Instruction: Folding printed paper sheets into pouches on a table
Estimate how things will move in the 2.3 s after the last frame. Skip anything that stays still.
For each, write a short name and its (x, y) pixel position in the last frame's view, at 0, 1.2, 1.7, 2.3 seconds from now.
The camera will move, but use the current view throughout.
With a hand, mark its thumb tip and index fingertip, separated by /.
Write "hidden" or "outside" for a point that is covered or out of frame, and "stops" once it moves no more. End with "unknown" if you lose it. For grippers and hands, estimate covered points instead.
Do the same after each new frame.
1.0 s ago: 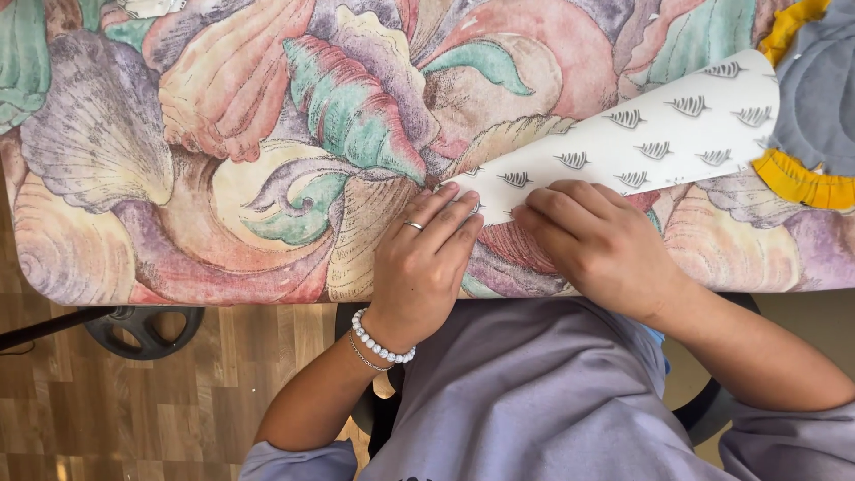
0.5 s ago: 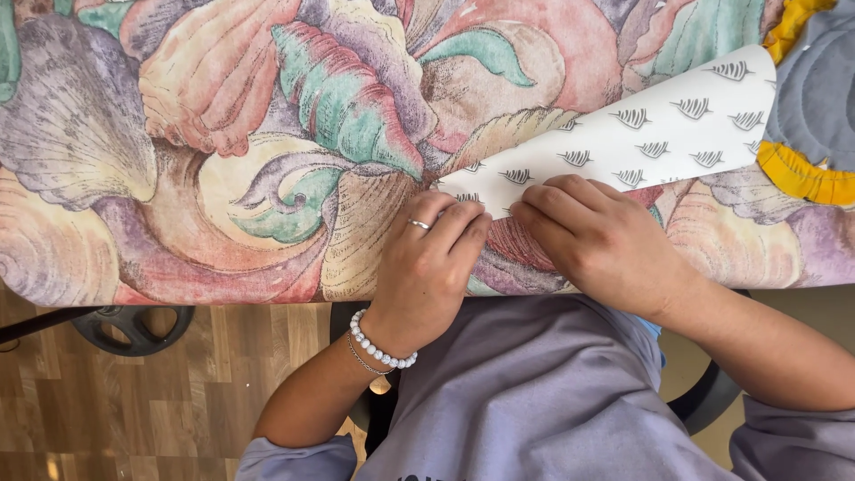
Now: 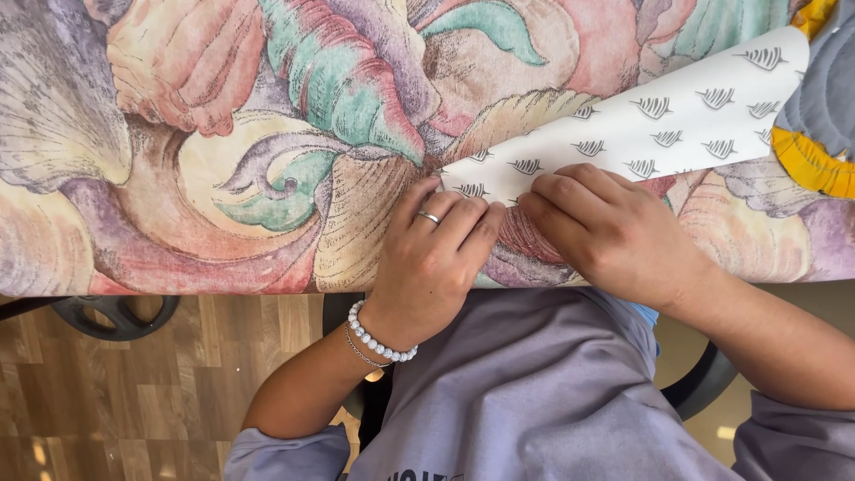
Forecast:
left hand: (487, 223)/(496, 210) (490, 224)/(504, 208) (492, 223)/(504, 204) (476, 223)/(517, 171)
right hand: (540, 208)/(528, 198) (665, 185)/(644, 176) (576, 206)/(569, 195) (583, 200)/(568, 190)

